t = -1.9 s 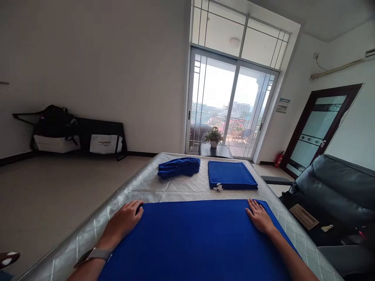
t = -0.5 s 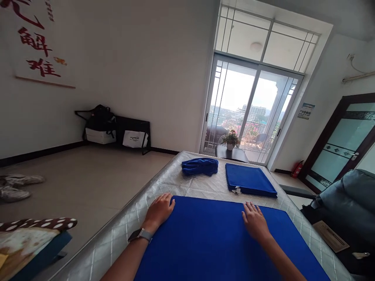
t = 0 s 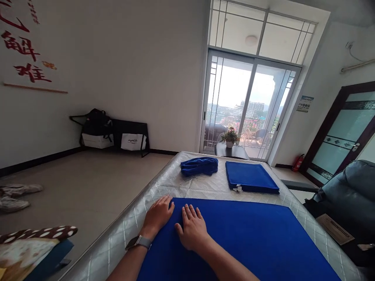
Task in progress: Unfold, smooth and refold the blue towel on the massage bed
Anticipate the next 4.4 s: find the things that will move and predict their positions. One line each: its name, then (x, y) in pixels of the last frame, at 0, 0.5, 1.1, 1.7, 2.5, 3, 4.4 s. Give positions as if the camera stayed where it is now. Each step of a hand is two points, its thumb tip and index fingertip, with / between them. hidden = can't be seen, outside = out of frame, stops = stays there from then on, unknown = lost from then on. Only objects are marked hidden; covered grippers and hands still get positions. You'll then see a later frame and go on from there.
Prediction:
right hand: (176, 223)/(183, 207) (255, 215)/(256, 205) (282, 216)/(284, 208) (267, 212)/(267, 203) (200, 214)/(203, 201) (268, 214)/(268, 205) (206, 240)/(213, 219)

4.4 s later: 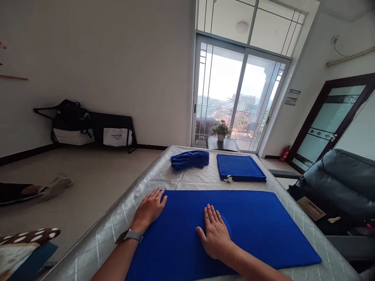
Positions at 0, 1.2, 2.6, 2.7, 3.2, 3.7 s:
right hand: (197, 227)/(204, 208) (247, 226)/(247, 213) (264, 201)/(263, 192) (267, 200)/(266, 193) (268, 201)/(267, 192) (251, 198)/(248, 191)

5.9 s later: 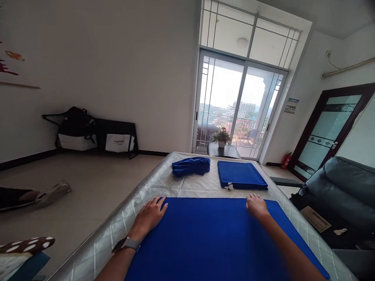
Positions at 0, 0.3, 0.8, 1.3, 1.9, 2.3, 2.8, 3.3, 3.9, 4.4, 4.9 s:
right hand: (234, 203)/(236, 198) (174, 219)/(176, 204) (180, 214)/(183, 201) (223, 209)/(225, 198) (268, 207)/(270, 200) (259, 204)/(260, 201) (164, 235)/(172, 213) (201, 225)/(205, 210) (279, 226)/(280, 215) (229, 215)/(227, 206) (199, 211)/(202, 199)

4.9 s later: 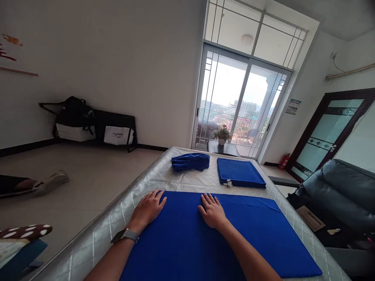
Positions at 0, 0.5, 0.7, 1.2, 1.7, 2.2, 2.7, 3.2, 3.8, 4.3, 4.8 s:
right hand: (199, 206)/(201, 195) (268, 207)/(268, 200) (267, 208)/(267, 200) (270, 206)/(268, 200) (202, 225)/(204, 210) (170, 250)/(177, 222) (274, 235)/(275, 221) (286, 240)/(285, 227) (206, 241)/(211, 218) (249, 231)/(252, 216) (273, 228)/(275, 217)

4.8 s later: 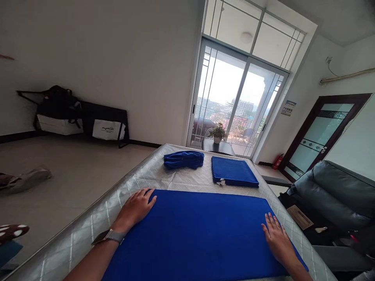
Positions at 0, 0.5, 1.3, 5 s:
left hand: (155, 197)/(153, 189) (154, 197)/(153, 189) (155, 198)/(154, 190) (297, 269)/(288, 267)
right hand: (264, 227)/(266, 216) (177, 220)/(182, 203) (259, 205)/(259, 199) unknown

